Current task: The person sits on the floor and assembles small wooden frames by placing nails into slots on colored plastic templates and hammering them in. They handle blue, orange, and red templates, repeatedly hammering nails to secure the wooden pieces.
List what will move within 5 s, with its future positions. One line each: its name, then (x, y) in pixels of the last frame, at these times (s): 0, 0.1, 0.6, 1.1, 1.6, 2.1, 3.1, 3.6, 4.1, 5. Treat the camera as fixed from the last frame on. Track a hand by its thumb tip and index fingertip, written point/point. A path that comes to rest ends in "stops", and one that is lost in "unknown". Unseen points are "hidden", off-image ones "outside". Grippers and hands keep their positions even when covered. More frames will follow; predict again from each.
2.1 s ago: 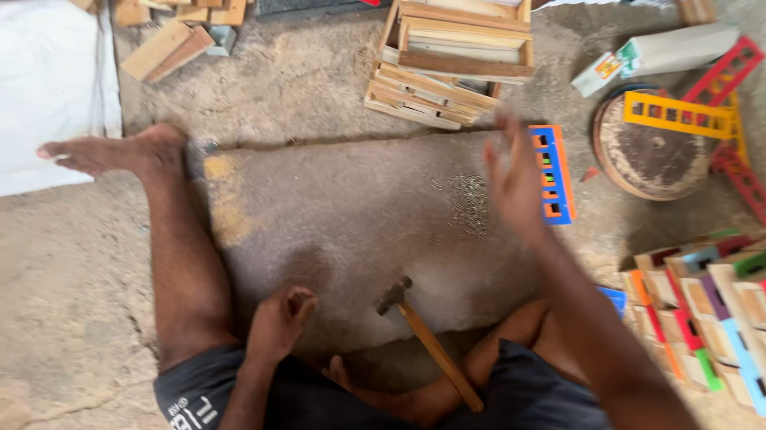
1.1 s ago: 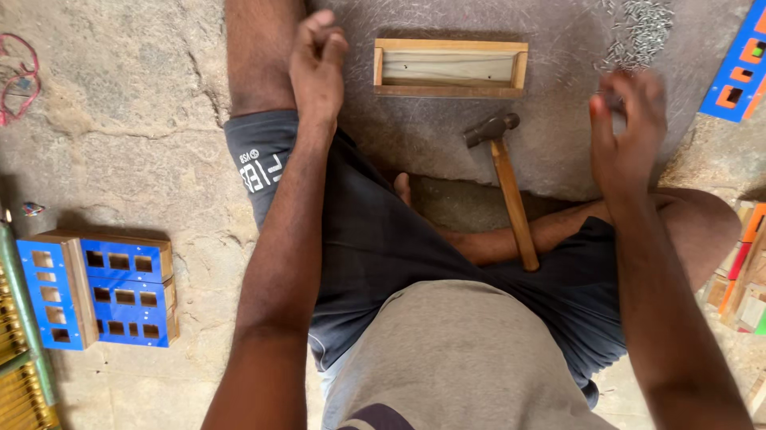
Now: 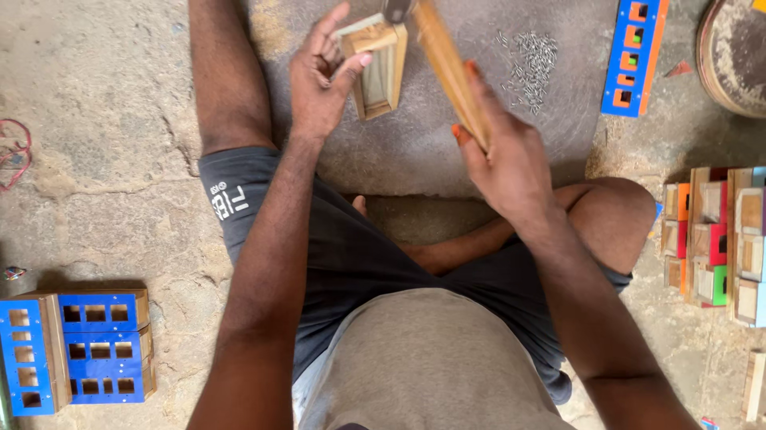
wooden box frame: (376, 66) (376, 63) (374, 70) (365, 108) (375, 114) (375, 114) (385, 124) (385, 122) (370, 104) (354, 106)
hammer with wooden handle: (449, 72) (451, 58) (401, 69) (464, 193) (472, 222) stops
blue plastic window template: (630, 54) (630, 54) (630, 54) (630, 54) (630, 54) (629, 56) (402, 102) (382, 114) (372, 95) (368, 94)
left hand: (367, 60)/(347, 11) (368, 60)/(344, 8) (375, 61)/outside (308, 115)/(296, 115) (298, 121)/(281, 99) (308, 114)/(300, 97) (335, 127)/(322, 74) (332, 146)/(325, 105) (321, 130)/(312, 107) (478, 80)/(479, 78)
right hand: (459, 131)/(486, 67) (458, 127)/(485, 59) (435, 130)/(443, 63) (459, 227)/(476, 196) (603, 88)/(640, 66) (612, 88)/(618, 90) (454, 136)/(453, 103) (435, 139)/(438, 109) (424, 116)/(428, 106) (418, 123)/(426, 101)

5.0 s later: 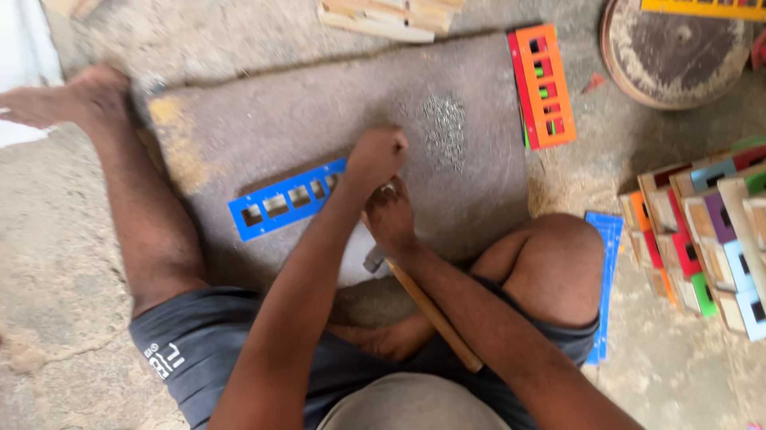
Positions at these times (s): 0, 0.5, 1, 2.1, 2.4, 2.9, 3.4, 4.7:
wooden box frame: (293, 201) (302, 194) (305, 193) (302, 193) (303, 194) (302, 193) (313, 189) (303, 194)
hammer with wooden handle: (424, 305) (424, 305) (424, 305) (386, 213) (468, 285) (439, 268) (387, 201) (460, 240)
blue plastic window template: (293, 198) (295, 196) (294, 198) (296, 195) (298, 194) (298, 194) (303, 171) (301, 193)
left hand: (402, 146)/(403, 143) (300, 202)/(303, 190) (340, 192)/(339, 185) (347, 200)/(346, 193) (340, 206)/(333, 160) (341, 206)/(329, 158) (330, 185)/(324, 145) (341, 202)/(326, 161)
right hand: (356, 203)/(356, 181) (353, 199)/(353, 183) (356, 197)/(358, 184) (395, 234)/(402, 201) (421, 279)/(423, 249) (409, 271)/(412, 243) (381, 229)/(385, 212) (412, 243)/(415, 226)

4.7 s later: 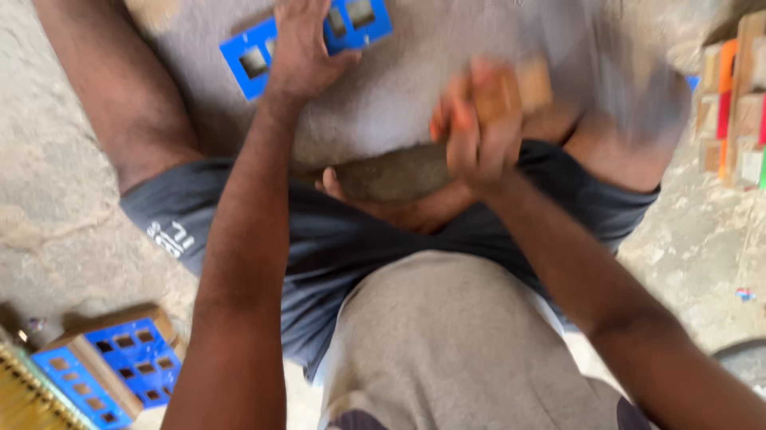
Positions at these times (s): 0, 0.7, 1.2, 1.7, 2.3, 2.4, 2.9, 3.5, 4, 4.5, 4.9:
wooden box frame: (306, 43) (322, 33) (325, 36) (306, 42) (302, 46) (302, 46) (308, 45) (303, 42) (295, 42) (305, 42) (306, 43)
hammer with wooden handle: (539, 84) (409, 40) (416, 35) (460, 99) (455, 131) (457, 140) (469, 186) stops
blue plastic window template: (306, 39) outside outside (306, 38) (301, 39) (301, 39) (306, 39) (301, 36) (295, 38) (304, 38) (304, 39)
left hand: (356, 54)/outside (345, 28)/outside (346, 30)/outside (364, 67)/(362, 40) outside (231, 4)/outside (260, 100)/(242, 70) (253, 101)/(238, 77) (373, 15)/outside outside outside
right hand: (460, 97)/(466, 74) (398, 70)/(396, 73) (397, 70)/(398, 68) (448, 128)/(451, 132) (436, 143)/(452, 137) (438, 139)/(462, 102) (379, 58)/(374, 25) (378, 42)/(372, 27) (372, 46)/(369, 35) (366, 38)/(364, 17) (376, 42)/(373, 29)

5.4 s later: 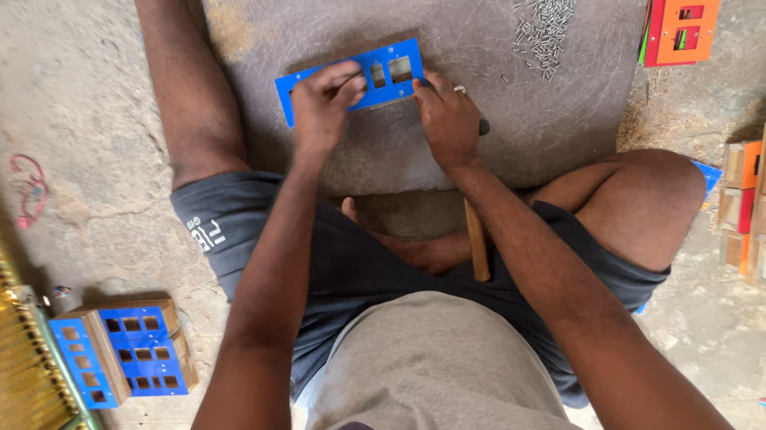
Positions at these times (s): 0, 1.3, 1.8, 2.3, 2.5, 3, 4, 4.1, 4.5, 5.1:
wooden box frame: (352, 85) (349, 84) (352, 82) (354, 80) (361, 79) (376, 68) (382, 67) stops
hammer with wooden handle: (476, 227) (448, 117) (449, 117) (460, 110) (490, 172) (469, 179) (464, 181) (466, 182) (469, 173) (473, 175)
blue plastic window template: (352, 81) (349, 81) (352, 79) (355, 76) (361, 75) (375, 65) (382, 63) stops
left hand: (360, 79)/(362, 70) (402, 99)/(401, 83) unknown
right hand: (416, 95)/(418, 86) (451, 148)/(465, 116) (457, 153)/(467, 124) (469, 154)/(483, 133) (480, 203)/(488, 200) (453, 202)/(469, 205) (448, 197)/(463, 195) (450, 196)/(460, 196) (462, 191)/(468, 201) (467, 198)/(477, 203)

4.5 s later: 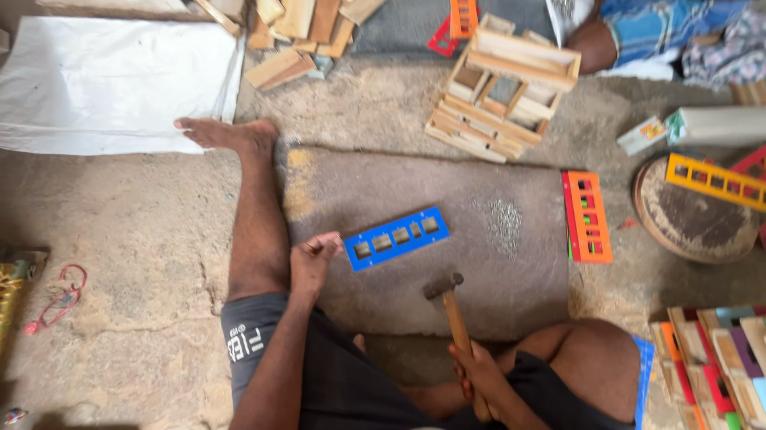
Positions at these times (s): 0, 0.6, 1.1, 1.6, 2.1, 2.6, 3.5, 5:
wooden box frame: (397, 240) (397, 240) (402, 237) (401, 237) (401, 238) (401, 238) (409, 232) (376, 254)
hammer with wooden handle: (457, 328) (463, 329) (428, 308) (407, 288) (414, 283) (403, 285) (465, 357) (431, 354)
blue plastic window template: (397, 238) (397, 238) (401, 235) (401, 235) (401, 235) (401, 236) (409, 230) (377, 252)
left hand: (334, 242)/(337, 236) (356, 250)/(357, 246) (371, 266)/(373, 260) (372, 267)/(373, 262) (368, 271)/(369, 255) (361, 273)/(360, 237) (446, 213)/(454, 191) (464, 198)/(455, 198)
right hand: (451, 346)/(456, 358) (457, 352)/(465, 358) (432, 344)/(439, 344) (415, 318)/(423, 307) (421, 314)/(430, 308) (416, 308)/(423, 302) (450, 321)/(457, 305) (409, 357)/(411, 314)

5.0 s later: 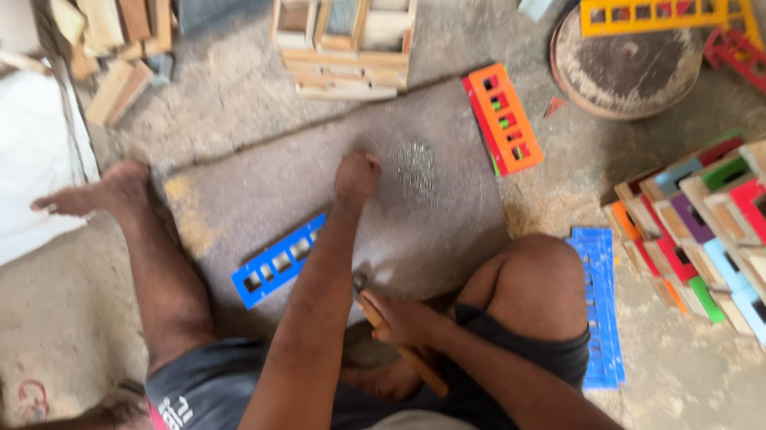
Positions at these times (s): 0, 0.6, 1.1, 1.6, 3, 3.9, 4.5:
wooden box frame: (283, 263) (283, 263) (283, 263) (283, 263) (283, 262) (316, 239) (316, 239)
hammer with wooden handle: (389, 328) (380, 332) (380, 332) (380, 332) (373, 260) (395, 298) (396, 295)
blue plastic window template: (283, 260) (283, 260) (283, 260) (283, 260) (284, 260) (316, 236) (316, 236)
left hand: (375, 149)/(368, 152) (319, 249)/(324, 238) (286, 246)/(286, 237) (306, 244)/(304, 239) (340, 250)/(318, 210) (403, 190)/(399, 188) (409, 192)/(403, 190)
right hand: (376, 335)/(365, 291) (430, 271)/(439, 227) (572, 231)/(619, 205) (402, 314)/(417, 287) (399, 286)/(407, 276) (392, 322)/(410, 312) (392, 317)/(406, 306)

